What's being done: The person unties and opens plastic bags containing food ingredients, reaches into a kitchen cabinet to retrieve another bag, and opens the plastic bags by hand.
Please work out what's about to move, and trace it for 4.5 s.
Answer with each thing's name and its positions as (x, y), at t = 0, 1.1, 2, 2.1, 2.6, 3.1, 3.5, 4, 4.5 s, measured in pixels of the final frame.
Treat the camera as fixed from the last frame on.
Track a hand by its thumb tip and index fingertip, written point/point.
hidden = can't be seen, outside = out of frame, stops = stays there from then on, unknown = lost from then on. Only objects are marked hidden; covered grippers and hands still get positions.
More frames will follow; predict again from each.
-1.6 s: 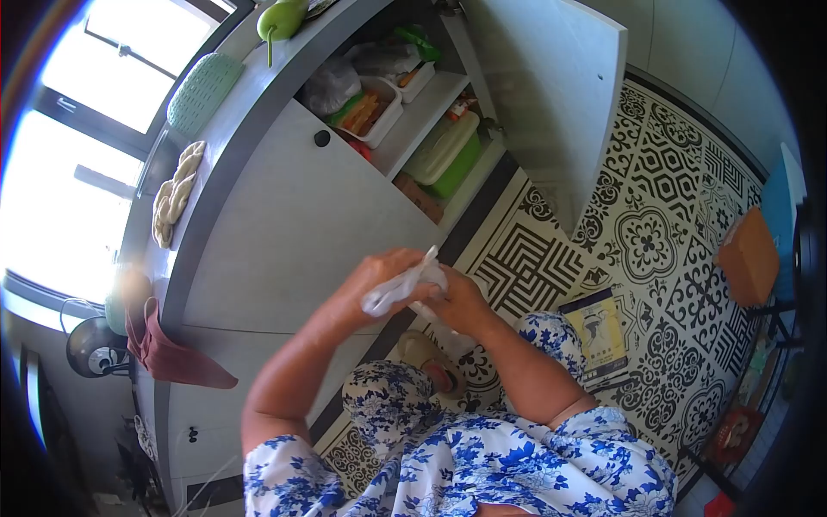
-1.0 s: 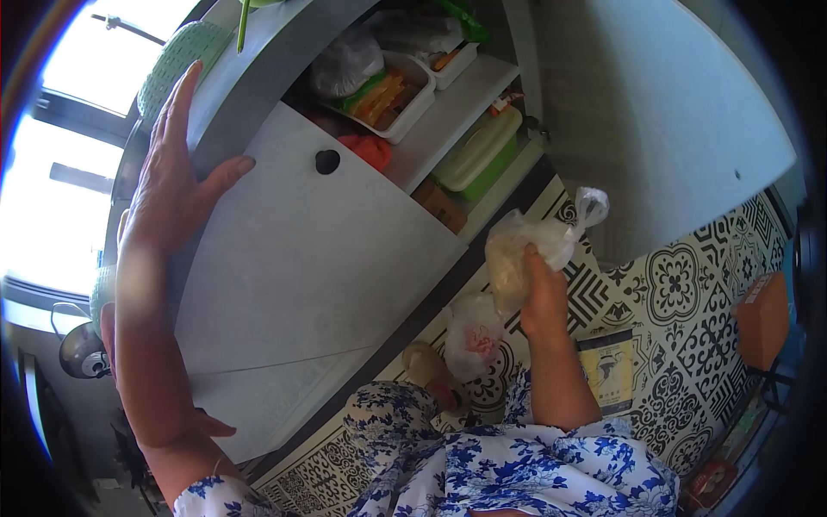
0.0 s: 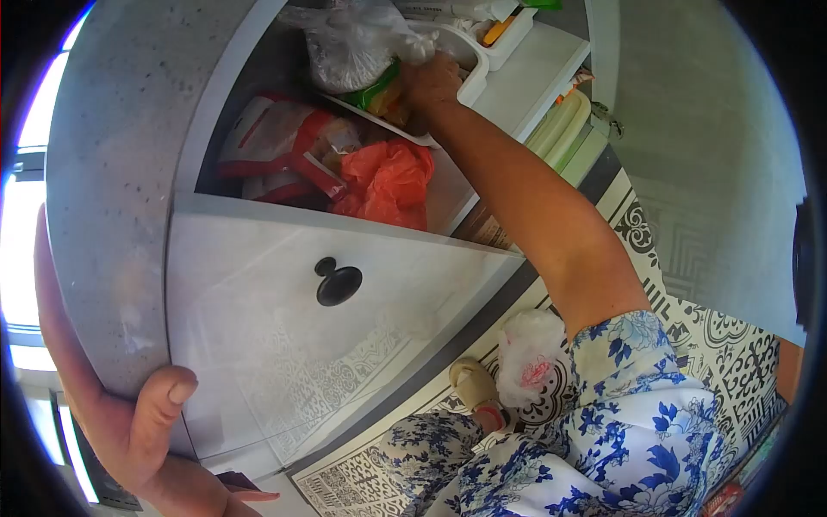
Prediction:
small knotted clear bag of beige food: (433, 65) (393, 136) stops
bulging grey translucent plastic bag: (349, 47) (349, 47) (349, 47) (349, 47) (349, 47) (349, 47) (349, 47) (349, 47) (300, 57)
left hand: (185, 377)/(64, 229) (176, 402)/(42, 292) (222, 257)/(157, 155) (232, 246)/(167, 155) (232, 244)/(198, 169) (208, 283)/(129, 171) (181, 431)/(51, 336) unknown
right hand: (401, 61)/(434, 58) (377, 84)/(368, 71) (457, 53)/(448, 41) (483, 59)/(474, 41) (565, 221)/(563, 200) (557, 294)/(556, 283) (520, 256)/(521, 237) (387, 94)/(390, 42) (298, 78)/(311, 17)

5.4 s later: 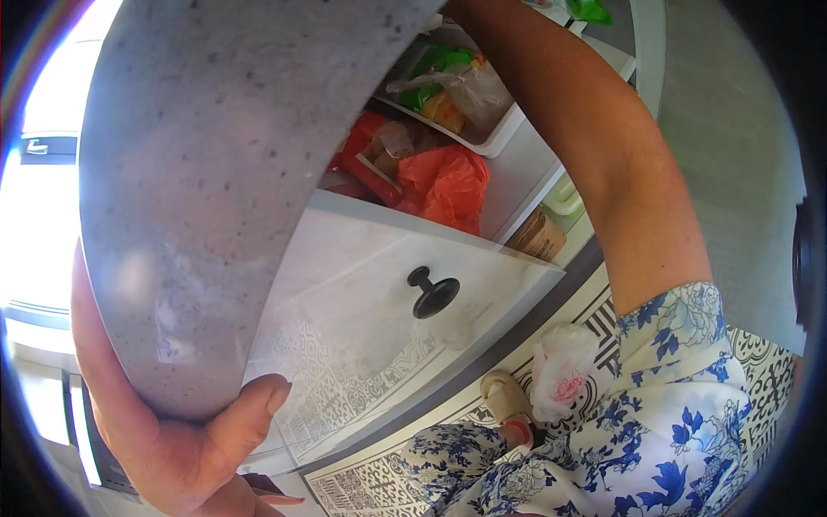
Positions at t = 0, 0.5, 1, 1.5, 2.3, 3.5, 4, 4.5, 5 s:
white plastic carrier bag with red print: (563, 372) (563, 372) (563, 372) (563, 372) (558, 365) hidden (578, 372) (546, 365) (556, 377)
flat yellow and navy packet: hidden hidden hidden (690, 415) (598, 409) stops
left hand: (243, 384)/(89, 257) (277, 414)/(64, 246) (253, 361)/(114, 200) (444, 259)/(441, 144) (363, 205)/(250, 80) unknown
right hand: outside (383, 14)/(383, 9) (449, 46)/(455, 14) (666, 429)/(680, 418) (589, 375)/(577, 342) unknown

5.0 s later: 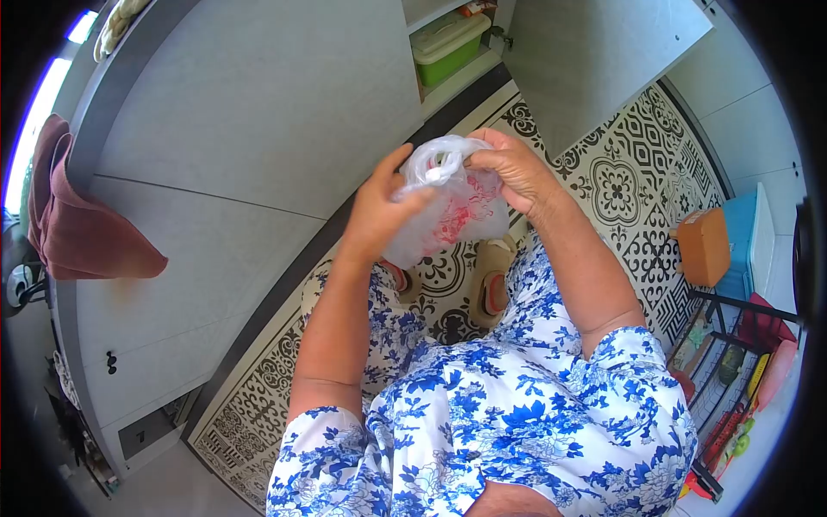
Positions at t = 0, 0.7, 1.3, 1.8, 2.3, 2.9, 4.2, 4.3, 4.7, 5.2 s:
white plastic carrier bag with red print: (448, 204) (430, 203) (426, 186) (425, 199) (423, 200) (416, 261) (448, 230) (450, 224) (450, 231) (459, 256)
thin clear bag of white grains: hidden hidden hidden hidden (434, 194) (438, 221) (457, 222) (456, 217) (448, 230) (453, 226)
left hand: (420, 184)/(412, 154) (387, 174)/(388, 177) (361, 159)/(364, 156) (350, 181)/(348, 182) (308, 214)/(309, 198) (277, 271)/(278, 277) (386, 241)/(393, 236) (393, 249)/(400, 242) (404, 257)/(410, 250) (417, 268)/(423, 252)
right hand: (468, 160)/(459, 145) (473, 156)/(460, 145) (498, 122)/(491, 117) (526, 117)/(511, 117) (534, 150)/(506, 160) (585, 274)/(544, 278) (491, 199)/(495, 186) (490, 197)/(492, 172) (467, 234)/(465, 224) (474, 263)/(480, 254)

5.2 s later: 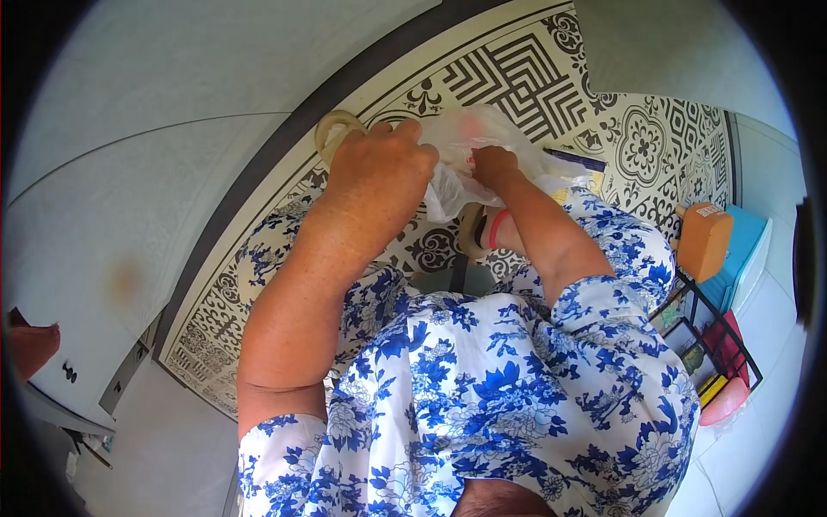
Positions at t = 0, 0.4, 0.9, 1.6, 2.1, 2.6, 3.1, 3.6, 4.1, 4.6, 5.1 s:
white plastic carrier bag with red print: (459, 162) (463, 147) (473, 132) (459, 138) (448, 133) (452, 150) (453, 153) (455, 154) (467, 145) (465, 148) (452, 159)
thin clear bag of white grains: (458, 127) (464, 125) (460, 119) (459, 120) (454, 126) (458, 130) (461, 125) (466, 128) (475, 123) (480, 129) (458, 126)
left hand: (403, 186)/(413, 168) (387, 182)/(394, 171) (426, 186)/(457, 159) (388, 169)/(415, 124) (392, 182)/(404, 148) (397, 186)/(397, 185) (402, 197)/(401, 201) (401, 188)/(405, 189) (454, 153)/(462, 142) (455, 134)/(460, 123) (442, 133)/(437, 130)
right hand: (474, 170)/(483, 162) (485, 128)/(491, 131) (484, 123)/(485, 128) (483, 129)/(491, 118) (494, 142)/(485, 138) (506, 126)/(503, 118) (495, 118)/(497, 119) (489, 116)/(487, 126) (481, 114)/(479, 122) (476, 111)/(472, 129) (495, 107)/(486, 115)

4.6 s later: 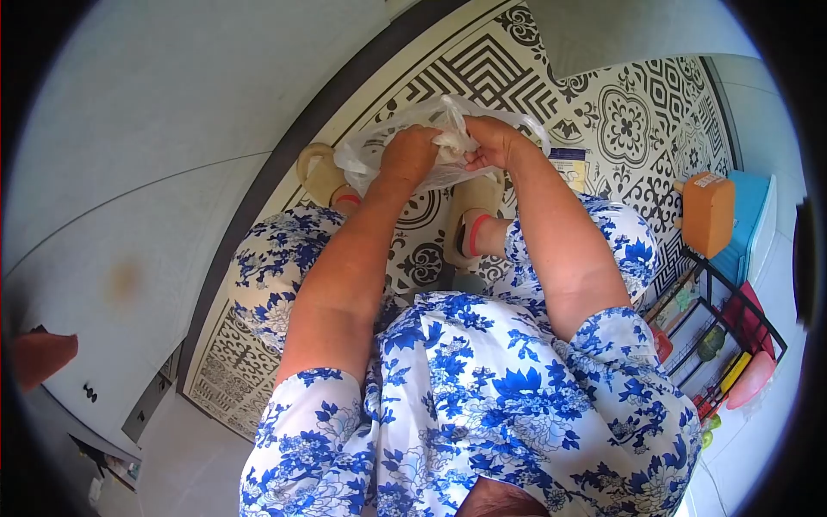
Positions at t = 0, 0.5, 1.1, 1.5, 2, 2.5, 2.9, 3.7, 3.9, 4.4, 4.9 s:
white plastic carrier bag with red print: (439, 162) (427, 175) (440, 176) (443, 175) (434, 177) (435, 179) (433, 177) (426, 176) (427, 177) (419, 185) (420, 190)
thin clear bag of white grains: (451, 140) (429, 140) (440, 140) (441, 139) (429, 140) (429, 140) (430, 137) (425, 137) (426, 141) (424, 143) (433, 135)
left hand: (427, 149)/(431, 136) (413, 149)/(409, 147) (430, 148)/(420, 146) (412, 143)/(410, 144) (418, 158)/(414, 133) (402, 147)/(397, 138) (398, 141)/(396, 142) (382, 142)/(378, 146) (379, 141)/(373, 146) (386, 139)/(380, 146) (399, 139)/(394, 147)
right hand: (443, 122)/(443, 141) (460, 114)/(455, 124) (453, 146)/(459, 142) (467, 135)/(472, 135) (440, 149)/(444, 134) (455, 136)/(460, 133) (454, 139)/(460, 135) (463, 125)/(469, 133) (467, 126)/(478, 128) (447, 157)/(463, 142) (439, 171)/(441, 163)

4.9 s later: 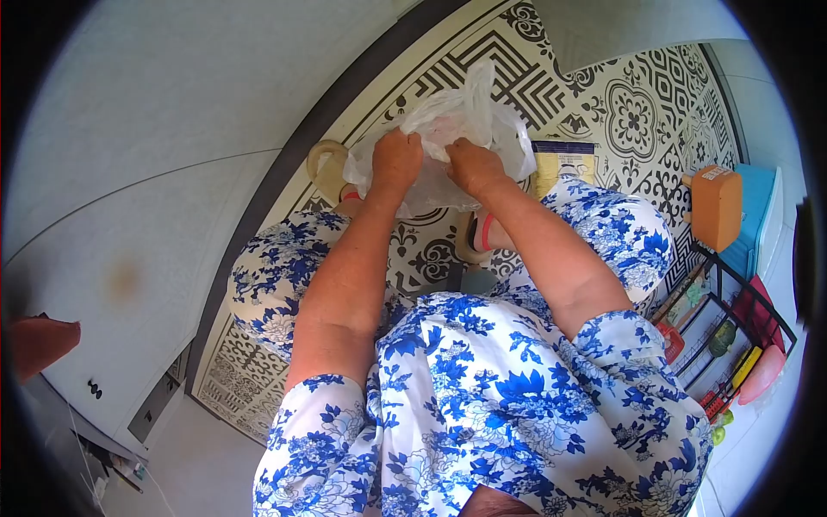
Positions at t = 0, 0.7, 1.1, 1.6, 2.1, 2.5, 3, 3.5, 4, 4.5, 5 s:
white plastic carrier bag with red print: (434, 184) (432, 188) (433, 187) (435, 182) (443, 184) (424, 176) (427, 165) (433, 149) (424, 155) (406, 168) (398, 163)
thin clear bag of white grains: (446, 129) (433, 149) (435, 151) (445, 146) (453, 146) (442, 144) (438, 138) (441, 134) (435, 136) (415, 151) (415, 139)
left hand: (413, 133)/(407, 142) (397, 139)/(389, 136) (391, 137)/(384, 135) (403, 136)/(396, 125) (391, 142)/(396, 132) (365, 150)/(368, 144) (380, 147)/(377, 145) (368, 159)/(358, 153) (347, 144)/(355, 136) (324, 136)/(337, 129) (267, 150)/(299, 125)
right hand: (452, 165)/(454, 157) (444, 160)/(453, 166) (451, 151)/(451, 157) (480, 132)/(471, 140) (501, 148)/(505, 166) (481, 142)/(495, 161) (481, 126)/(498, 123) (495, 112)/(504, 103) (516, 108)/(504, 106) (501, 104)/(488, 102) (556, 94)/(529, 95)

